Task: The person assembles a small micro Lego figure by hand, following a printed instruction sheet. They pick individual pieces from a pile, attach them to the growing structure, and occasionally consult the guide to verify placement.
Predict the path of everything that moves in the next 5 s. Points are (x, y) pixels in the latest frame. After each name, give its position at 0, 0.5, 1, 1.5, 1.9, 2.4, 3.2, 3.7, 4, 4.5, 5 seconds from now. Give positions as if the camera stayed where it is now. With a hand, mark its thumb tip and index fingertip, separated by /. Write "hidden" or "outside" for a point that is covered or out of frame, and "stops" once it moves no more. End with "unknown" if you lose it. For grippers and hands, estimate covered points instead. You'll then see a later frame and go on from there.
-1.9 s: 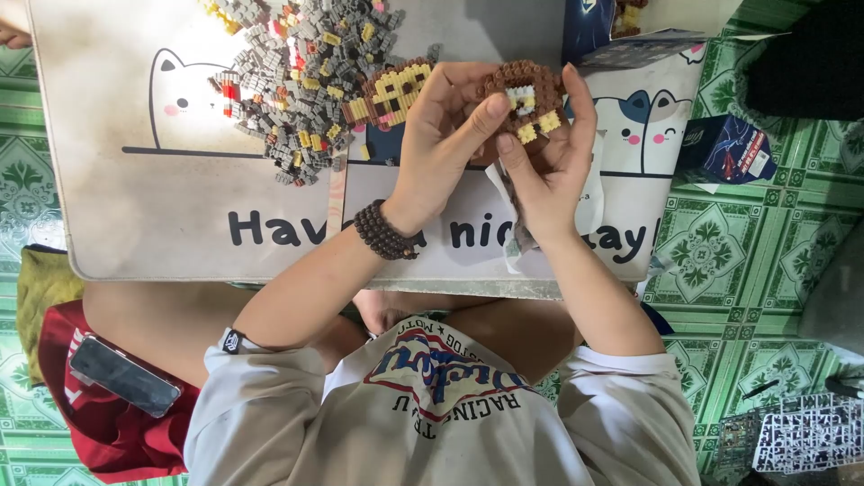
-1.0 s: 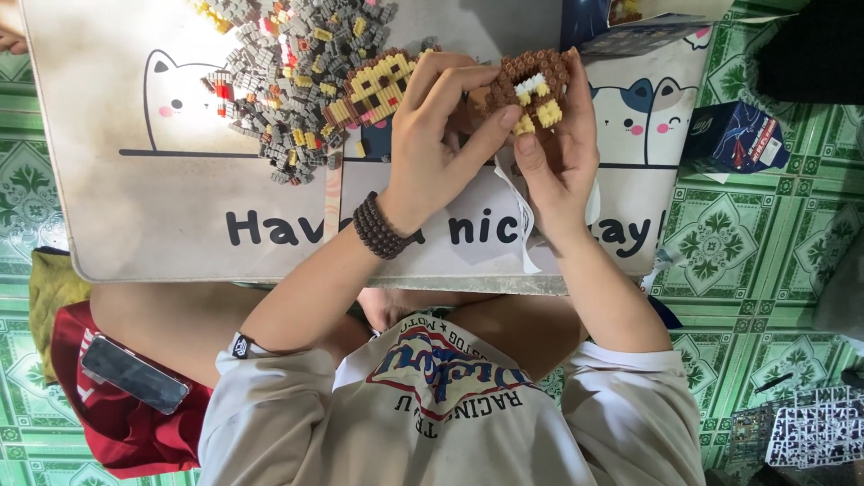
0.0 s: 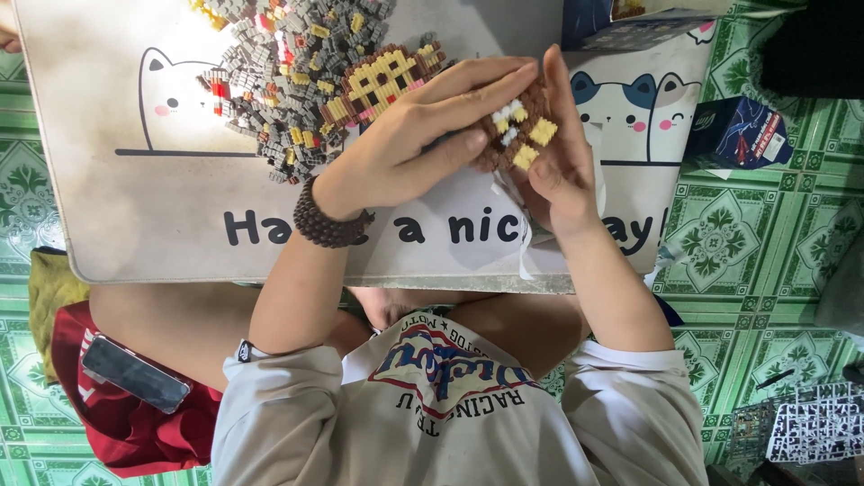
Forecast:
brown micro-brick figure body: (520, 128) (516, 123) (517, 122) (516, 122) (511, 121) (512, 132) (507, 136) (506, 141) (510, 138) (499, 139) (511, 123)
left hand: (489, 138)/(533, 80) (503, 157)/(525, 74) (506, 160)/(526, 80) (505, 160)/(525, 81) (516, 183)/(540, 95) (485, 147)/(525, 109) (492, 148)/(526, 107) (486, 162)/(522, 107) (493, 163)/(523, 114) (450, 173)/(519, 85) (504, 157)/(518, 86)
right hand: (526, 167)/(548, 58) (525, 166)/(533, 82) (526, 170)/(541, 82) (523, 163)/(537, 82) (528, 159)/(534, 81) (503, 178)/(542, 74) (505, 179)/(541, 80) (500, 183)/(552, 88) (504, 183)/(539, 90) (515, 181)/(511, 93) (489, 170)/(549, 91)

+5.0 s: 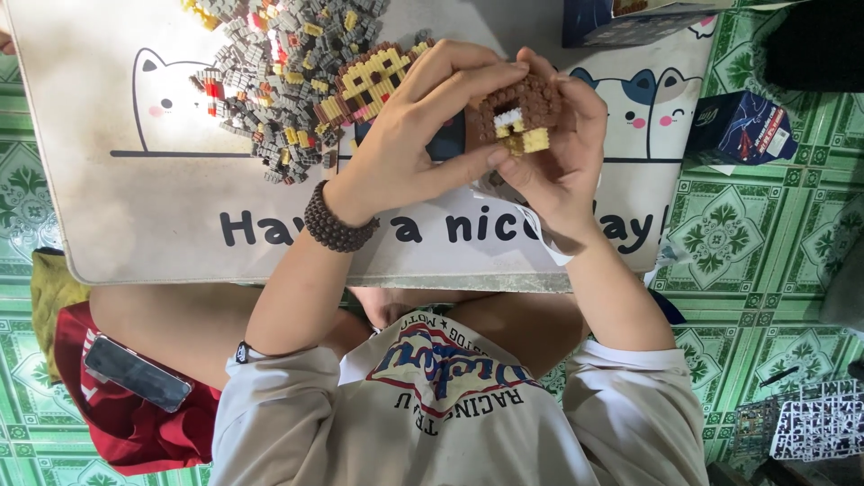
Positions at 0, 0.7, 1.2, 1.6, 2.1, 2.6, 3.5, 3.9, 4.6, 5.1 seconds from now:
left hand: (507, 151)/(521, 77) (498, 114)/(503, 58) (506, 129)/(518, 72) (507, 127)/(515, 75) (513, 130)/(520, 76) (461, 128)/(513, 78) (508, 139)/(507, 85) (504, 138)/(504, 80) (504, 139)/(512, 91) (499, 140)/(512, 95)
right hand: (491, 164)/(554, 83) (499, 159)/(566, 86) (497, 160)/(562, 84) (503, 156)/(558, 74) (512, 158)/(548, 64) (522, 152)/(544, 62) (516, 159)/(539, 71) (506, 164)/(535, 68) (508, 167)/(539, 72) (505, 169)/(541, 76)

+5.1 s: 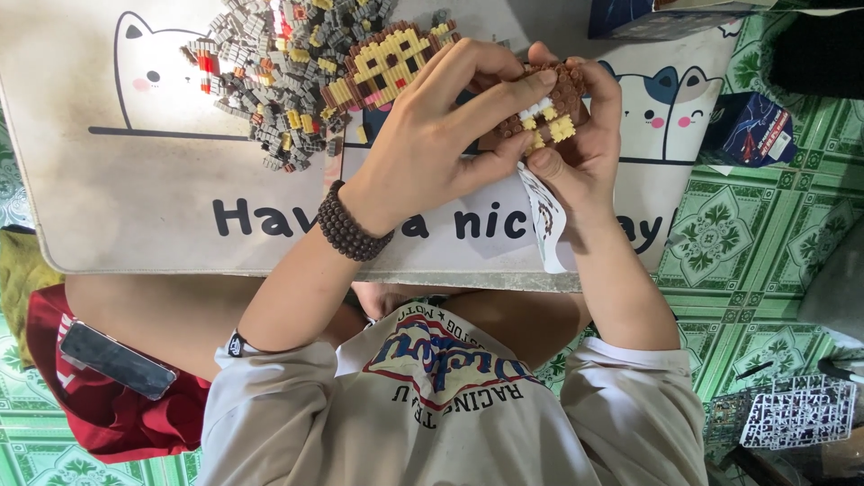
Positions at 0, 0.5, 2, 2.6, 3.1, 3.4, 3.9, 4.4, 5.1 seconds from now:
brown micro-brick figure body: (540, 108) (541, 111) (531, 142) (534, 173) (545, 163) (552, 182) (551, 185) (563, 127) (549, 104)
left hand: (524, 133)/(547, 84) (525, 140)/(550, 88) (507, 149)/(548, 121) (511, 176)/(547, 149) (530, 155)/(557, 138) (538, 170)/(561, 153) (542, 173)/(570, 162) (548, 138)/(567, 131) (542, 122)/(561, 65)
right hand: (527, 163)/(574, 64) (524, 165)/(577, 65) (526, 163)/(560, 99) (549, 152)/(551, 141) (542, 156)/(571, 127) (560, 161)/(568, 150) (551, 161)/(565, 161) (559, 173)/(615, 72) (565, 138)/(593, 80)

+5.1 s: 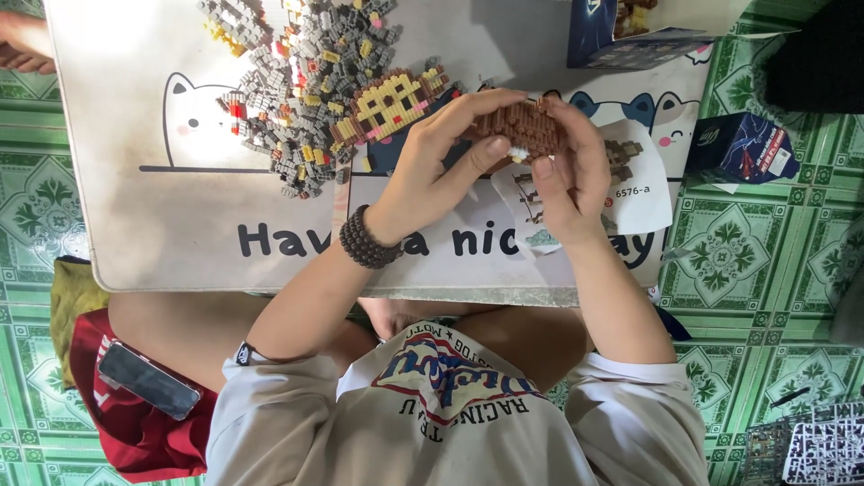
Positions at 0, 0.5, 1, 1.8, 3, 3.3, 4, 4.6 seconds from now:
brown micro-brick figure body: (517, 131) (521, 142) (503, 110) (468, 88) (460, 71) (461, 69) (463, 137) (480, 188)
printed instruction sheet: (594, 186) (594, 186) (594, 186) (548, 118) (604, 86) (604, 87) (615, 101) (568, 163)
left hand: (508, 146)/(519, 99) (518, 165)/(520, 120) (488, 112)/(489, 93) (435, 80)/(458, 23) (417, 69)/(429, 4) (426, 82)/(429, 2) (447, 98)/(494, 65) (507, 158)/(538, 125)
right hand: (539, 159)/(557, 110) (530, 163)/(543, 121) (620, 144)/(623, 111) (608, 126)/(606, 101) (675, 117)/(692, 105) (677, 124)/(694, 108) (668, 114)/(690, 103) (607, 109)/(574, 88)

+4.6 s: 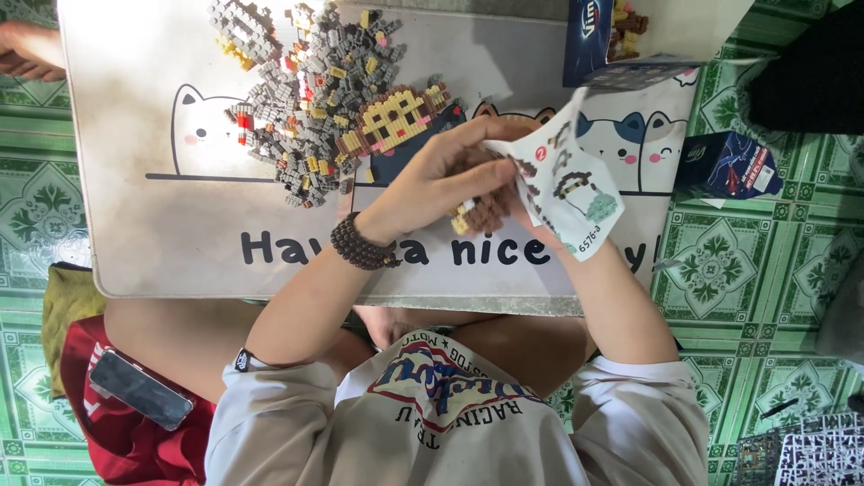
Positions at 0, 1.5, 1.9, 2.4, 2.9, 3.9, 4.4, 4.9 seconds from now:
brown micro-brick figure body: (479, 200) (470, 198) (478, 187) (473, 123) (476, 86) (482, 98) (509, 103) (514, 95)
printed instruction sheet: (564, 175) (545, 123) (542, 116) (549, 110) (548, 117) (570, 114) (551, 127) (543, 118)
open blue Vim cardboard box: (639, 40) (639, 40) (639, 40) (639, 40) (639, 40) (639, 40) (639, 40) outside
left hand: (505, 171)/(535, 140) (493, 155)/(506, 138) (488, 141)/(502, 137) (438, 105)/(482, 58) (440, 88)/(444, 22) (445, 97)/(476, 62) (473, 97)/(497, 74) (478, 88)/(498, 95)
right hand: (600, 126)/(568, 106) (519, 168)/(548, 113) (507, 161)/(542, 107) (528, 141)/(538, 117) (580, 125)/(572, 115) (535, 142)/(546, 99) (511, 150)/(513, 123) outside

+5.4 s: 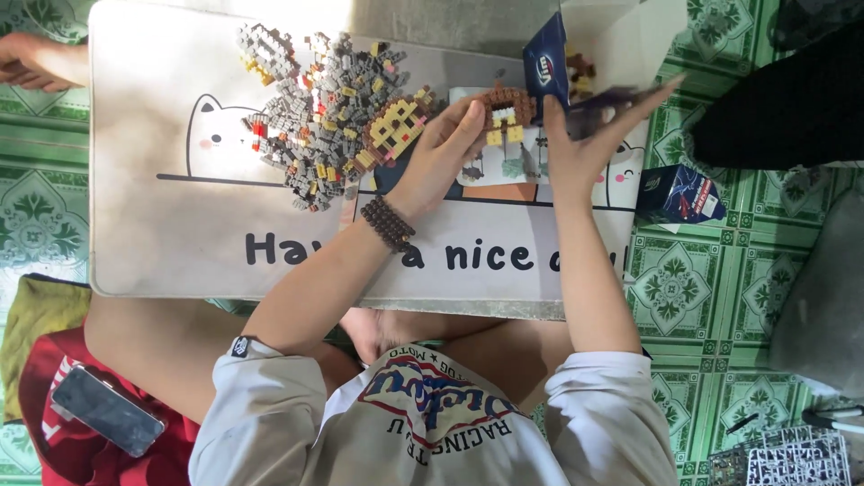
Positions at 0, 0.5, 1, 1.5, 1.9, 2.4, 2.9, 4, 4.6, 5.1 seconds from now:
brown micro-brick figure body: (504, 116) (482, 105) (468, 106) (483, 97) (493, 115) (500, 120) (505, 128) (502, 124) (505, 124) (502, 136)
left hand: (476, 110)/(498, 101) (442, 98)/(477, 75) (429, 88)/(463, 64) (450, 102)/(472, 61) (460, 116)/(485, 85) (470, 120)/(492, 85) (477, 124)/(499, 89) (473, 125)/(497, 95) (476, 123)/(498, 97) (480, 134)/(501, 106)
right hand: (547, 104)/(666, 88) (551, 155)/(544, 147) (608, 145)/(593, 142) (640, 147)/(625, 138) (668, 135)/(650, 127) (678, 132)/(662, 131) (678, 133)/(661, 134) (677, 135)/(661, 134) (670, 137)/(656, 136) (528, 167)/(558, 131)

